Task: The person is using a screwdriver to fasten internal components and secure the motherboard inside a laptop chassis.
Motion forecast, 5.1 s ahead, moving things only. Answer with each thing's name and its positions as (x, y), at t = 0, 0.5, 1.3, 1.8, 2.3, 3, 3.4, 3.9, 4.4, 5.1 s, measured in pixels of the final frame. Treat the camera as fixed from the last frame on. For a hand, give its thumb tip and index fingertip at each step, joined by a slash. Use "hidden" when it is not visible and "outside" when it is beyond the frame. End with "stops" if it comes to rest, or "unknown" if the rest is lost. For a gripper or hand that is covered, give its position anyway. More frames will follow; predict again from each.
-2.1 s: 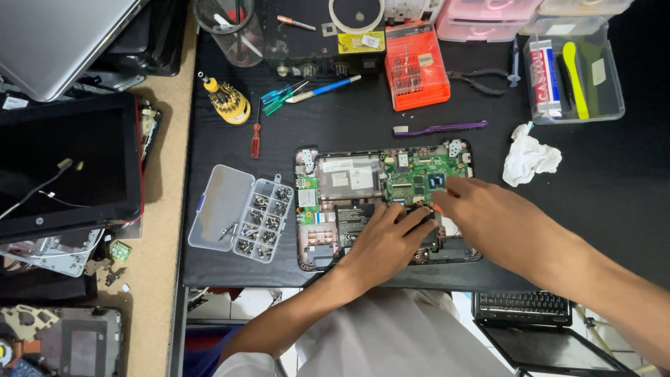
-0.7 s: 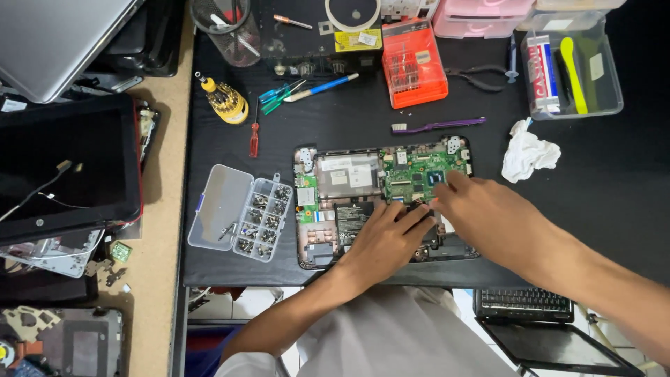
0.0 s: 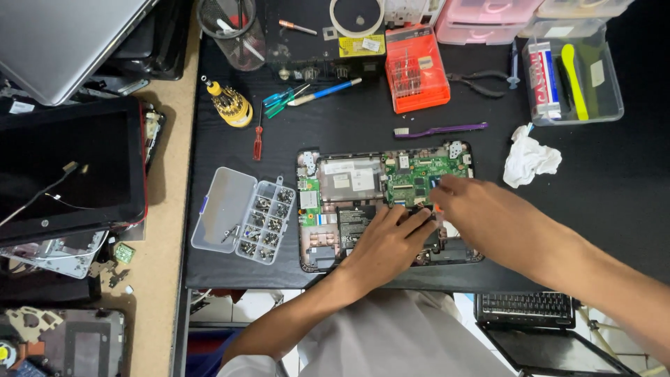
open laptop chassis with green motherboard: (388, 207) (389, 206) (387, 206) (388, 206) (388, 208) (389, 206) (405, 192) (407, 161) (448, 131) (424, 118)
orange and black screwdriver: (438, 208) (438, 208) (437, 207) (440, 204) (438, 208) (548, 199) (565, 192) (543, 195) (538, 194) (459, 211)
left hand: (415, 231)/(435, 221) (416, 232)/(433, 222) (425, 232)/(436, 221) (427, 233)/(437, 221) (427, 233)/(435, 224) (429, 257)/(437, 253) (462, 230)/(466, 221) (450, 176)/(452, 185) (443, 144)/(485, 102) (468, 103)/(496, 57)
right hand: (477, 212)/(448, 217) (474, 202)/(456, 210) (456, 213)/(453, 209) (461, 214)/(450, 207) (454, 212)/(448, 210) (549, 214)/(558, 201) (566, 199)/(576, 189) (546, 202)/(553, 193) (545, 203)/(546, 185) (468, 212)/(458, 179)

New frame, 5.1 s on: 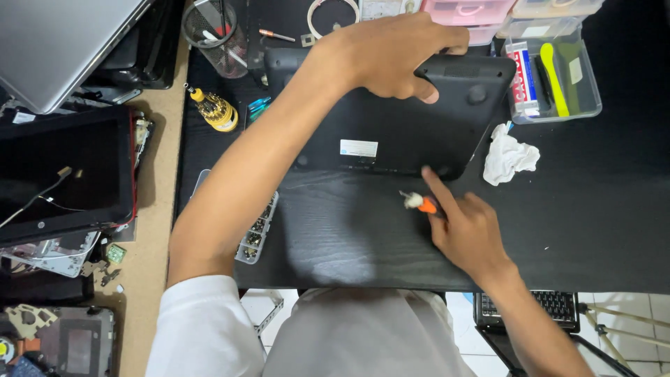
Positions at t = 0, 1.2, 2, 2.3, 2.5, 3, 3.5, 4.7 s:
open laptop chassis with green motherboard: (389, 115) (390, 116) (387, 115) (387, 138) (383, 203) (379, 218) (379, 200) (375, 201)
orange and black screwdriver: (431, 206) (339, 185) (389, 189) (418, 286) (620, 301) (526, 231) (496, 214) (455, 205)
left hand: (429, 99)/(454, 54) (427, 94)/(449, 48) (427, 98)/(454, 49) (437, 142)/(463, 93) (453, 194)/(446, 198) (423, 271)/(431, 274) (415, 255)/(423, 256) (422, 263)/(419, 236)
right hand: (442, 208)/(428, 174) (351, 159)/(323, 144) (409, 179)/(374, 155) (396, 265)/(385, 250) (574, 280)/(556, 275) (515, 229)/(522, 220) (482, 208)/(488, 205) (440, 206)/(442, 203)

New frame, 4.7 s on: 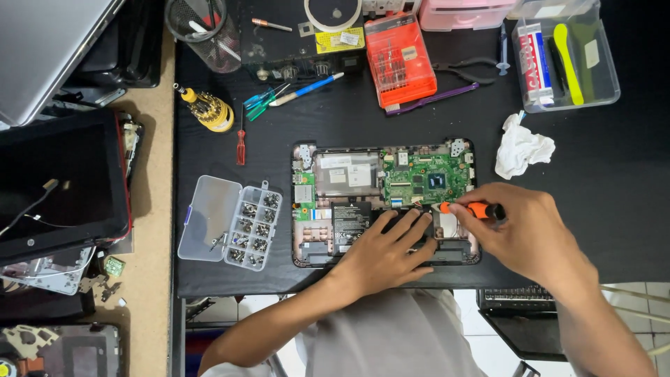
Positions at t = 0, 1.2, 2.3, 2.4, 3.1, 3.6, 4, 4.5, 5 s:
orange and black screwdriver: (471, 209) (437, 205) (438, 208) (440, 207) (434, 209) (437, 207) (440, 208) (442, 209) (482, 219)
left hand: (435, 268)/(432, 240) (429, 267)/(426, 238) (430, 271)/(427, 242) (430, 271)/(428, 241) (429, 271)/(428, 242) (429, 271)/(426, 244) (428, 271)/(426, 245) (428, 272)/(426, 246) (420, 253)/(420, 231)
right hand: (455, 212)/(457, 207) (425, 216)/(442, 185) (465, 215)/(448, 216) (434, 228)/(434, 203) (469, 214)/(433, 211) (491, 195)/(423, 193) (494, 188)/(425, 189) (457, 203)/(478, 223) (470, 228)/(473, 226)

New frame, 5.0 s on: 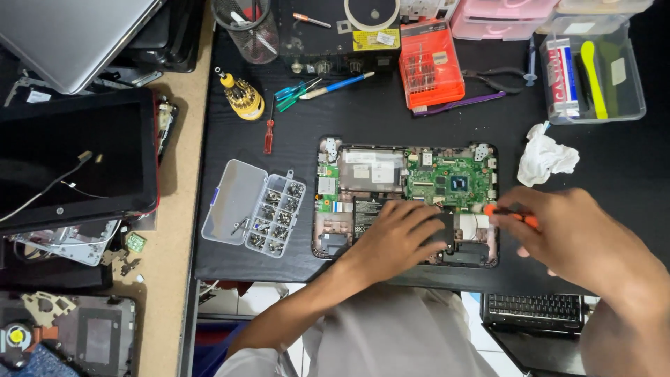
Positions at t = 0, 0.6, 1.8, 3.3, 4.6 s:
orange and black screwdriver: (510, 215) (493, 210) (463, 205) (470, 233) (334, 227)
left hand: (443, 246)/(443, 225) (439, 229)/(448, 210) (442, 230)/(447, 208) (357, 222)/(360, 218) (200, 229)/(186, 214)
right hand: (497, 222)/(499, 222) (480, 211)/(481, 216) (474, 199)/(493, 209) (458, 243)/(454, 226) (333, 228)/(345, 216)

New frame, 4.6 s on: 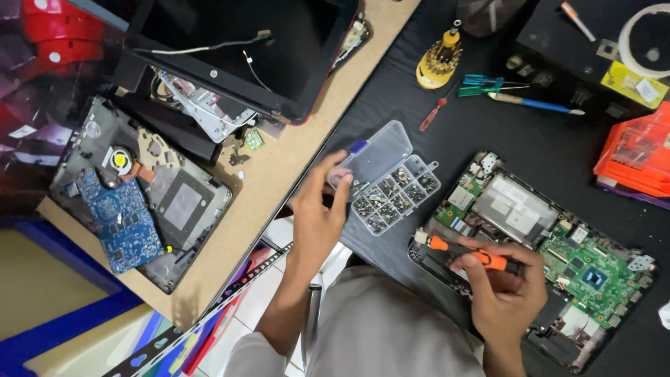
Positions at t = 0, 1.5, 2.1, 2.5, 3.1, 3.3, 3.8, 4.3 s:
orange and black screwdriver: (471, 254) (441, 248) (414, 248) (407, 245) (437, 246) (446, 247) (460, 251) (474, 261)
left hand: (347, 178)/(342, 155) (327, 200)/(360, 213) (338, 216)/(367, 229) (336, 220)/(367, 230) (369, 240)/(379, 230) (383, 235)/(382, 234) (391, 243)/(388, 231) (399, 249)/(396, 238)
right hand: (469, 255)/(491, 252) (439, 248)/(478, 266) (411, 249)/(442, 264) (402, 249)/(423, 252) (434, 247)/(477, 265) (445, 246)/(488, 257) (465, 248)/(508, 266) (480, 258)/(525, 276)

